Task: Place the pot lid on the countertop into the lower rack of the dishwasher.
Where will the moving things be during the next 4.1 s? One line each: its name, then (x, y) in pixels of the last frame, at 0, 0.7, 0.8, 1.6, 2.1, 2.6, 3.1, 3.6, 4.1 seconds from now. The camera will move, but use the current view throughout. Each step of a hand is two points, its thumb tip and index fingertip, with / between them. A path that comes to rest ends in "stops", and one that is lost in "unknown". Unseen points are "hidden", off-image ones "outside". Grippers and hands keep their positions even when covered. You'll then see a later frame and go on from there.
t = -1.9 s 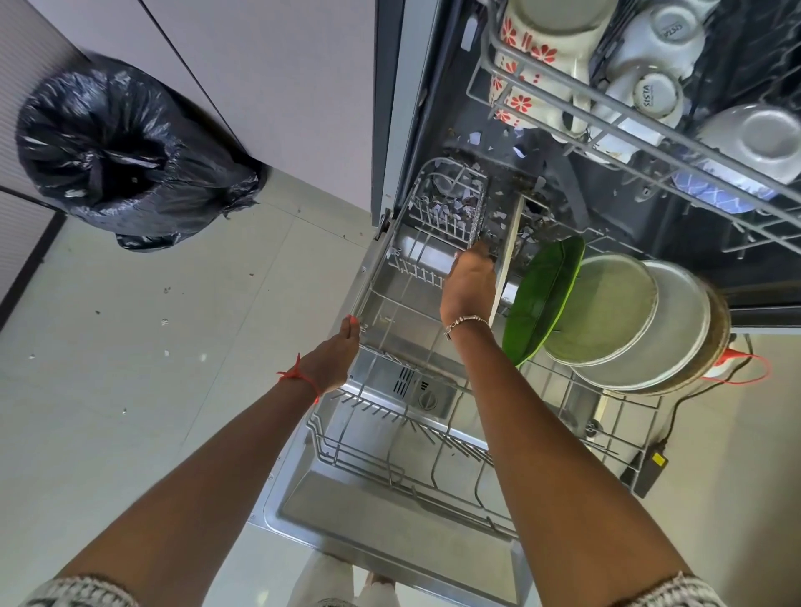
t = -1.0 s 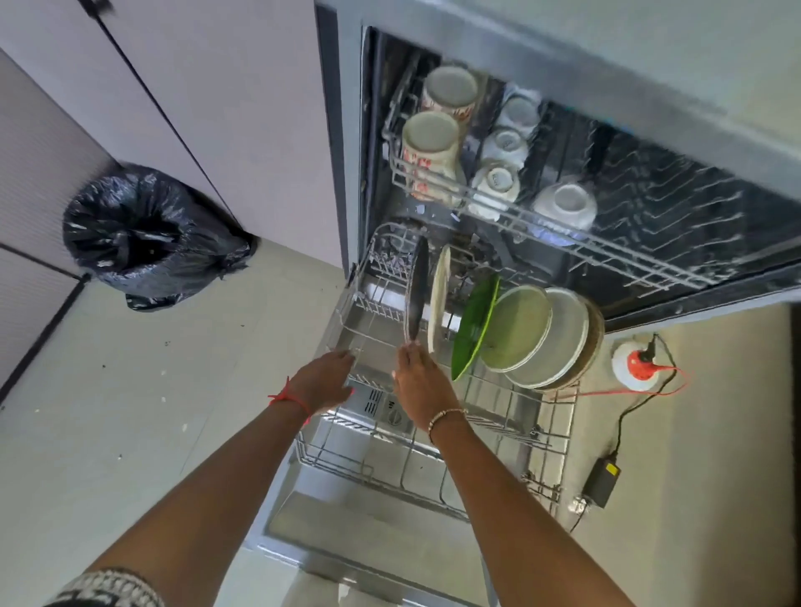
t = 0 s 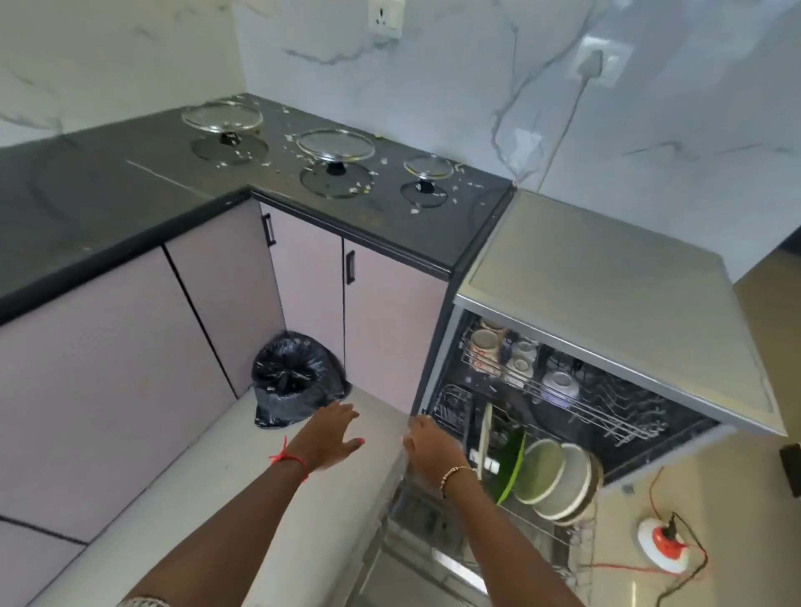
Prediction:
small glass pot lid: (428, 169) (428, 169) (428, 169) (428, 169) (428, 169) (425, 165) (424, 186) (412, 204) (369, 277)
left hand: (365, 434)/(358, 405) (250, 314)/(251, 299) (254, 300)/(253, 292) (350, 207)/(352, 200) (359, 199)/(362, 188) (359, 197)/(360, 182) (359, 197)/(361, 190) (335, 233)/(337, 214) (297, 300)/(301, 274)
right hand: (405, 433)/(411, 418) (297, 306)/(309, 306) (300, 287)/(309, 289) (405, 192)/(412, 205) (430, 173)/(431, 187) (420, 178)/(421, 177) (422, 192)/(433, 196) (411, 215)/(419, 208) (372, 292)/(378, 280)

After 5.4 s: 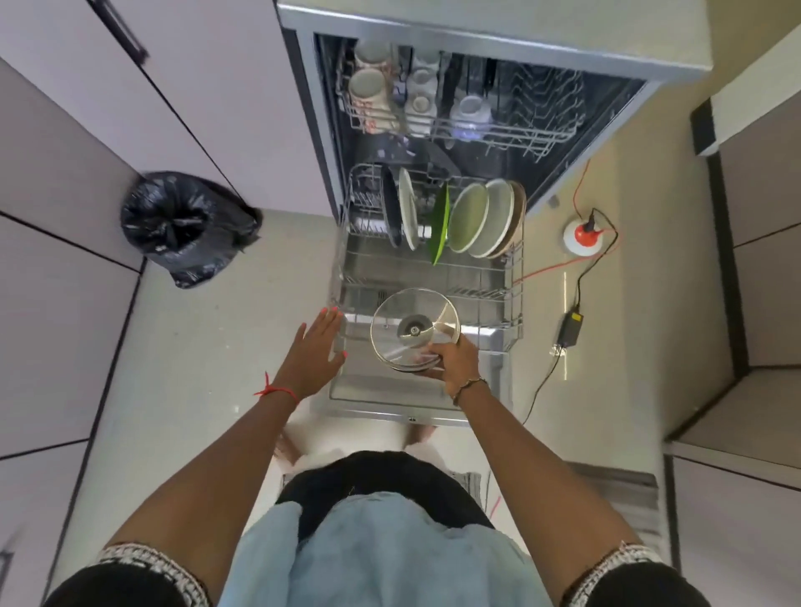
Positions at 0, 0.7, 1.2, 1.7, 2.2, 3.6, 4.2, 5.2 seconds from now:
small glass pot lid: (414, 329) (444, 301) (419, 295) (408, 297) stops
left hand: (343, 347)/(337, 308) (379, 346)/(381, 321) (365, 348)/(382, 329) (367, 350)/(381, 329) (377, 334)/(376, 314) outside outside outside
right hand: (427, 354)/(431, 330) (448, 306)/(449, 307) (428, 286)/(431, 293) (412, 290)/(415, 293) (419, 304)/(425, 307) outside/(39, 226) outside outside

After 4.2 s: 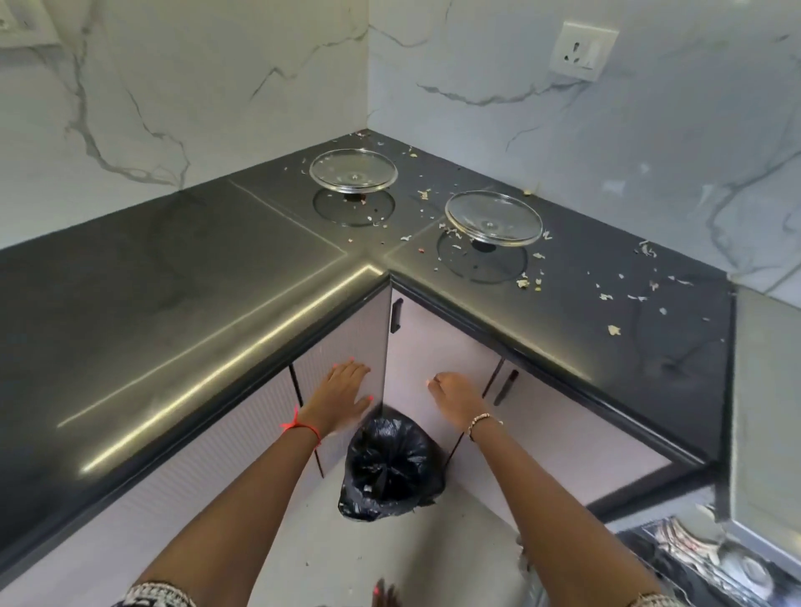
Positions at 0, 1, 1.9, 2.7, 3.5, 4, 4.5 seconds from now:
large glass pot lid: (493, 219) (489, 213) (494, 255) (467, 437) outside outside outside
left hand: (372, 389)/(369, 359) (396, 264)/(404, 249) (394, 299)/(393, 272) (376, 500)/(368, 450) outside outside outside
right hand: (429, 380)/(442, 401) (497, 226)/(495, 237) (503, 287)/(506, 282) (509, 488)/(503, 477) outside outside outside

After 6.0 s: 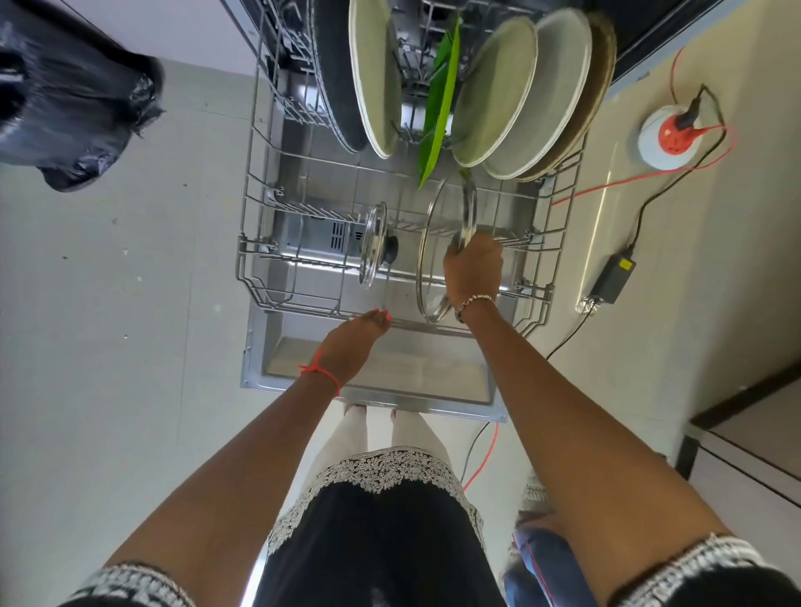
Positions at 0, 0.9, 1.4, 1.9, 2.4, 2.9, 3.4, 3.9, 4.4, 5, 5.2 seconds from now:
left hand: (357, 325)/(392, 300) (255, 411)/(266, 345) outside unknown
right hand: (462, 237)/(470, 240) (353, 378)/(374, 367) outside unknown

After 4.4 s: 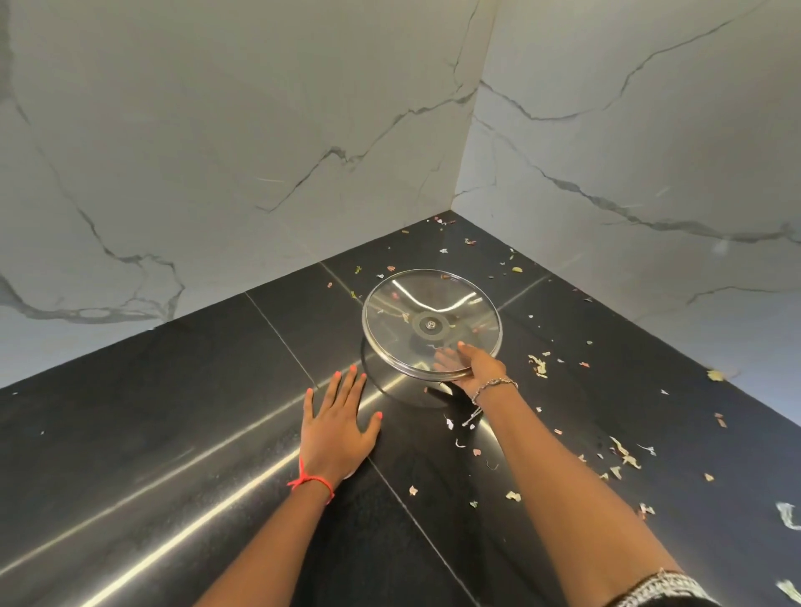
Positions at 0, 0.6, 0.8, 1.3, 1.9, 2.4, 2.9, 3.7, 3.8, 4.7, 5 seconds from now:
large glass pot lid: (432, 324) (454, 401) (491, 462) outside hidden hidden hidden hidden hidden hidden hidden
left hand: (378, 410)/(362, 368) (370, 409)/(359, 377) (367, 461)/(360, 425) outside outside unknown
right hand: (450, 352)/(454, 351) (497, 429)/(494, 421) (540, 499)/(537, 490) outside unknown

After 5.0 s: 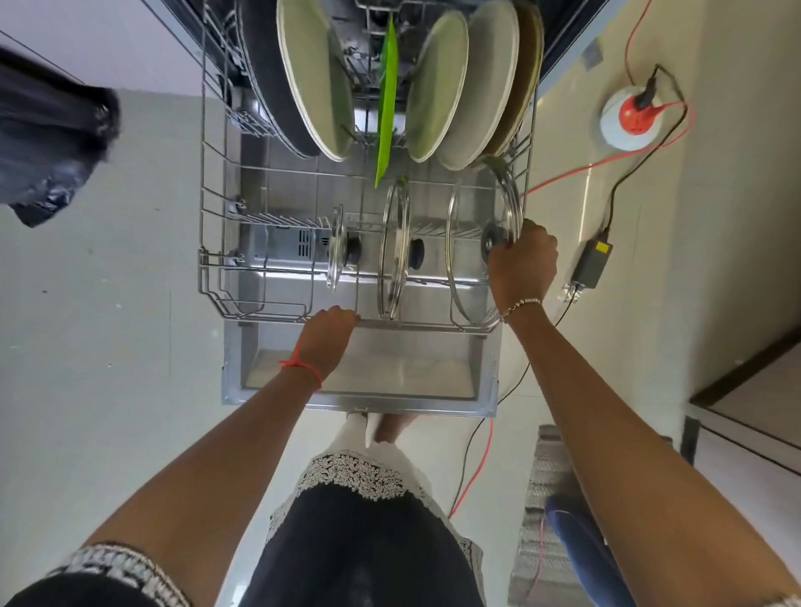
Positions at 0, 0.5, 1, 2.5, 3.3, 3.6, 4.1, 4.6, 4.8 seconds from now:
large glass pot lid: (484, 240) (484, 237) (458, 244) outside stops
lower dishwasher wire rack: (365, 181) (365, 181) (365, 181) (367, 176) outside outside outside outside outside
left hand: (340, 316)/(351, 306) (338, 317)/(353, 303) (337, 318)/(352, 304) (310, 361)/(327, 335) (328, 109)/(338, 111) (330, 70)/(337, 80) (333, 4)/(345, 5) (360, 83)/(349, 15) (362, 135)/(349, 88)
right hand: (504, 228)/(516, 229) (516, 216)/(524, 207) (474, 227)/(483, 225) (368, 334)/(360, 312) (376, 117)/(365, 117) (378, 58)/(373, 62) (381, 3)/(377, 6) (382, 89)/(378, 77) (386, 165)/(384, 146)

